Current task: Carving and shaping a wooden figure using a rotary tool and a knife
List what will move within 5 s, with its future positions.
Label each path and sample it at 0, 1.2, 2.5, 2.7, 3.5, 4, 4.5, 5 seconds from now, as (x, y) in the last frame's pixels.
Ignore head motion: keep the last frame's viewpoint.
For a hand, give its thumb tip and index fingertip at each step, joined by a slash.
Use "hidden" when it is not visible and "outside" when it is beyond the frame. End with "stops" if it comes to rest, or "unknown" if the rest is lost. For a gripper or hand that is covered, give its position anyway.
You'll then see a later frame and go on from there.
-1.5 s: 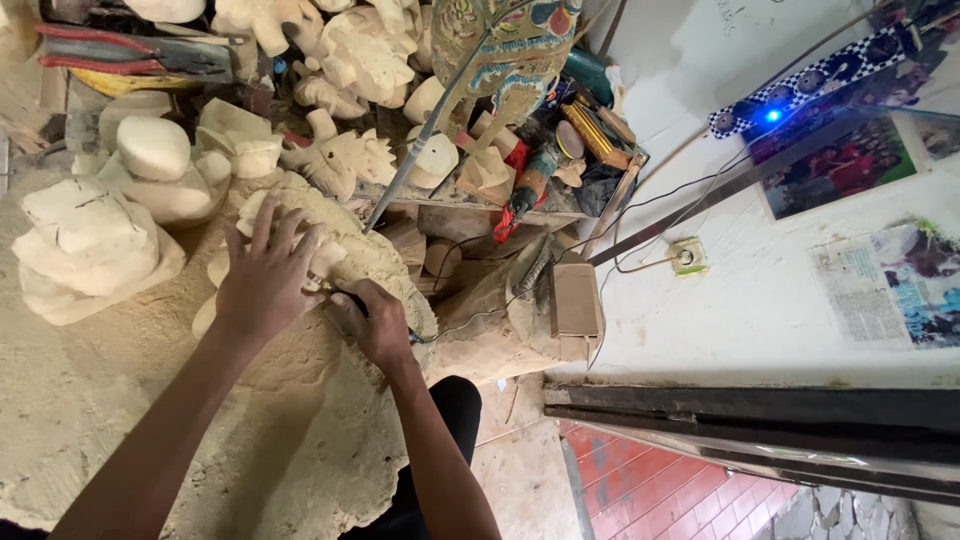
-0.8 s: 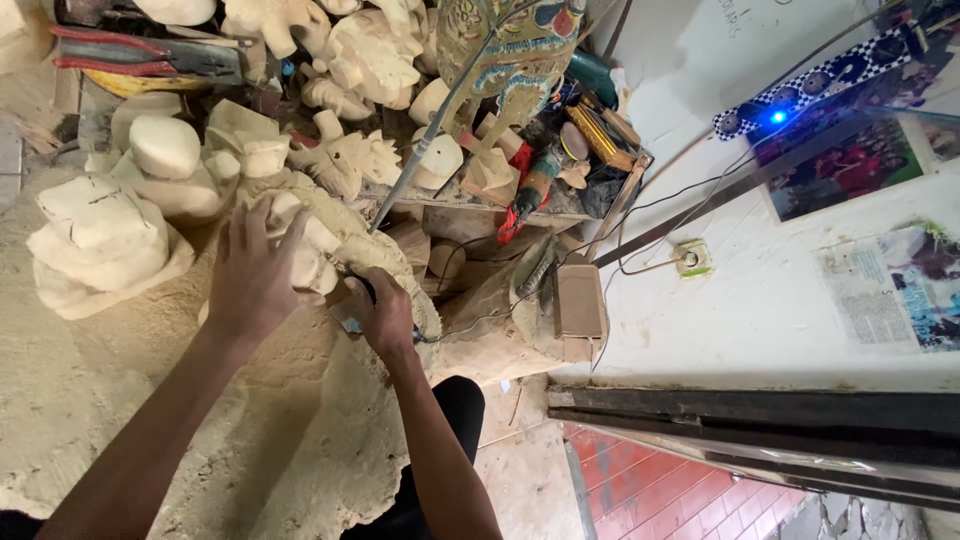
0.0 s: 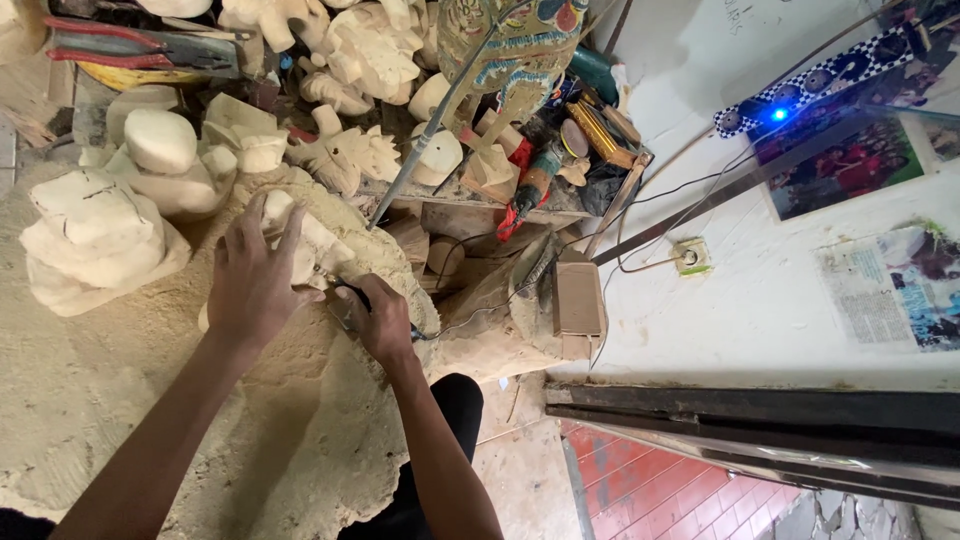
black corded rotary tool: (363, 300) (361, 301) (375, 288) (376, 290) (372, 292) (372, 291) (381, 289) (380, 290)
left hand: (316, 294)/(297, 205) (315, 288)/(281, 193) (315, 299)/(287, 199) (315, 298)/(288, 201) (314, 300)/(288, 205) (323, 298)/(283, 198) (318, 300)/(279, 196) (320, 301)/(291, 204)
right hand: (337, 283)/(351, 296) (335, 287)/(350, 300) (356, 267)/(363, 271) (356, 269)/(362, 273) (350, 272)/(360, 276) (351, 274)/(360, 277) (363, 268)/(367, 269) (361, 270)/(366, 268)

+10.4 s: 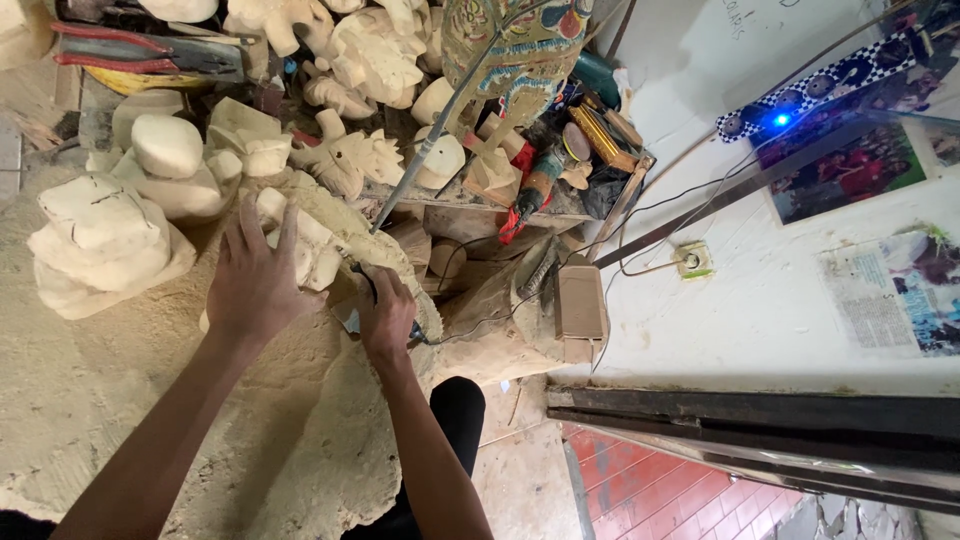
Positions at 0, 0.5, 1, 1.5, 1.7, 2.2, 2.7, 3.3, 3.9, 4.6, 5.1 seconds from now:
left hand: (318, 297)/(287, 201) (320, 299)/(286, 201) (322, 298)/(279, 199) (317, 306)/(288, 206) (318, 302)/(290, 206) (318, 299)/(288, 206) (329, 300)/(292, 198) (323, 305)/(297, 205) (322, 301)/(331, 223) stops

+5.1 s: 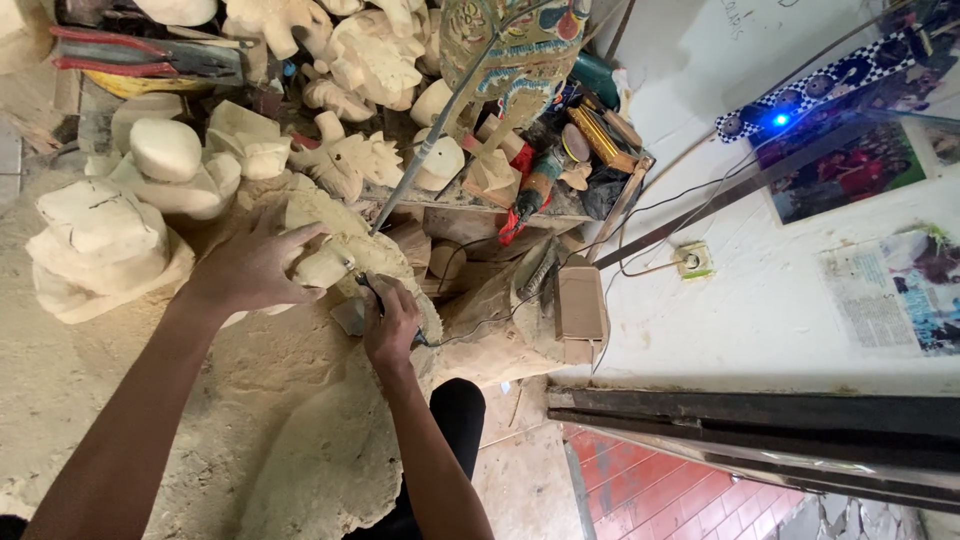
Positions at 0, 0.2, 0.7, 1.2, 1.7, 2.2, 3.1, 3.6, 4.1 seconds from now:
pale carved wooden figure: (295, 264) (296, 270) (286, 286) (277, 280) (276, 279) (283, 284) stops
black corded rotary tool: (379, 301) (388, 301) (398, 295) (375, 294) (362, 295) stops
left hand: (329, 298)/(333, 220) (328, 303)/(335, 219) (318, 312)/(313, 235) (318, 305)/(304, 227) (313, 300)/(300, 226) (317, 305)/(314, 235) stops
right hand: (365, 281)/(368, 274) (372, 280)/(376, 271) (385, 284)/(386, 276) (360, 278)/(361, 272) stops

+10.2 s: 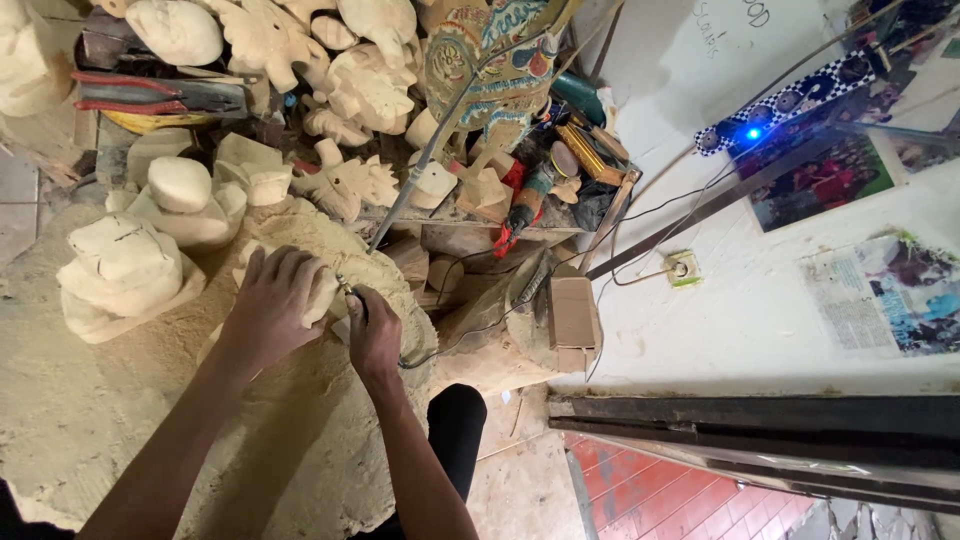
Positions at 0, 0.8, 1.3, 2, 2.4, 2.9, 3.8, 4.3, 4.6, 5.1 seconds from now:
black corded rotary tool: (362, 307) (348, 312) (354, 310) (349, 319) (373, 317) (378, 290) (372, 304) (353, 308) stops
right hand: (351, 295)/(353, 289) (336, 303)/(339, 299) (344, 301)/(341, 299) (334, 327)/(341, 300) (353, 325)/(364, 302) (366, 316)/(389, 275) (358, 313)/(369, 293) (343, 312)/(349, 292) stops

